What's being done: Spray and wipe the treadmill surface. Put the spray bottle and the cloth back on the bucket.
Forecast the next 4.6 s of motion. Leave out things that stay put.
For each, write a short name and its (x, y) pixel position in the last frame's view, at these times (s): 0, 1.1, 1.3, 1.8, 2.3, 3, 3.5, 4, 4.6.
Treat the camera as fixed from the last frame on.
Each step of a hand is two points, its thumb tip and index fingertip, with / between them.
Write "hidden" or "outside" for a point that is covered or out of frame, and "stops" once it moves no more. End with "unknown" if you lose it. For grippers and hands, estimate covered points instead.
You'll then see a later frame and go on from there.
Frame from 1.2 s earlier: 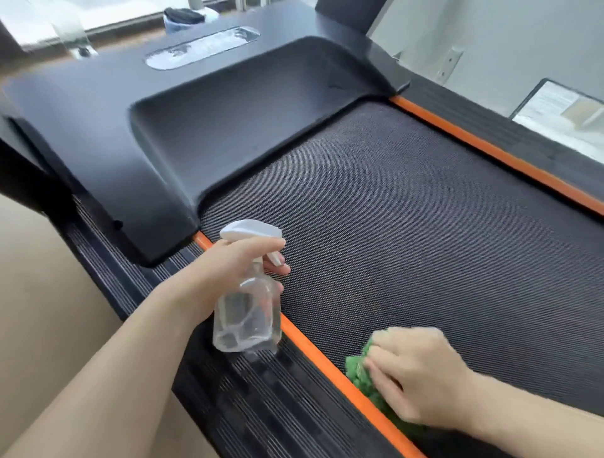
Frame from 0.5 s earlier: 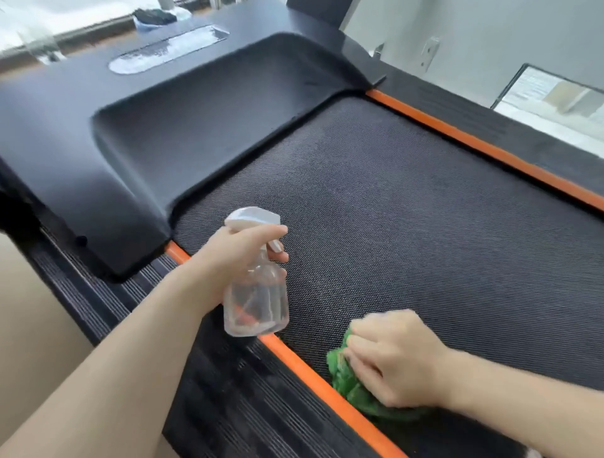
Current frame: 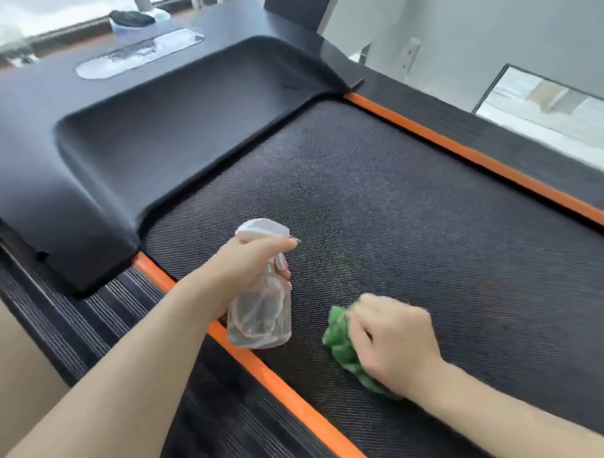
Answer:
clear spray bottle with white trigger: (261, 295) (277, 314) (277, 313) (236, 305) (168, 346) outside outside outside outside
green cloth: (347, 349) (327, 232) (311, 231) (294, 218) (315, 362) outside outside outside outside
left hand: (298, 243)/(289, 264) (294, 254)/(300, 270) (298, 253)/(297, 270) (243, 242)/(248, 258) (176, 268)/(189, 269) outside outside outside outside
right hand: (354, 309)/(368, 331) (332, 194)/(337, 208) (319, 203)/(325, 219) (303, 184)/(306, 200) (305, 311)/(322, 327) outside outside outside outside

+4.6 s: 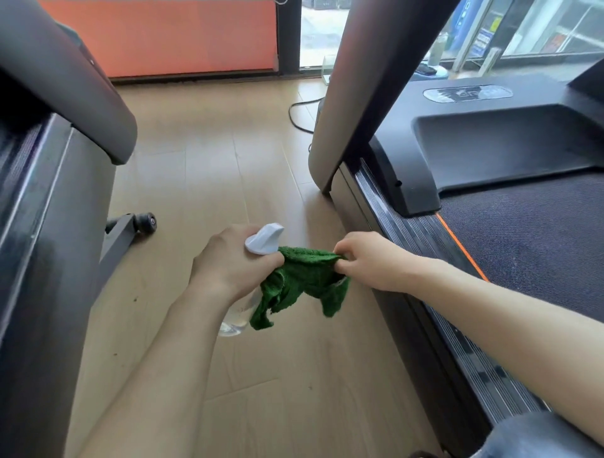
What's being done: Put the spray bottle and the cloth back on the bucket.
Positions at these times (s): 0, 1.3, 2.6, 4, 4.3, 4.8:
clear spray bottle with white trigger: (245, 297) (265, 259) outside outside outside (410, 20)
green cloth: (300, 280) (299, 243) outside outside outside (423, 20)
left hand: (279, 253)/(262, 259) (326, 214)/(282, 223) outside outside outside (420, 17)/(423, 14)
right hand: (333, 261)/(337, 271) (309, 200)/(294, 207) outside outside outside (429, 27)/(433, 28)

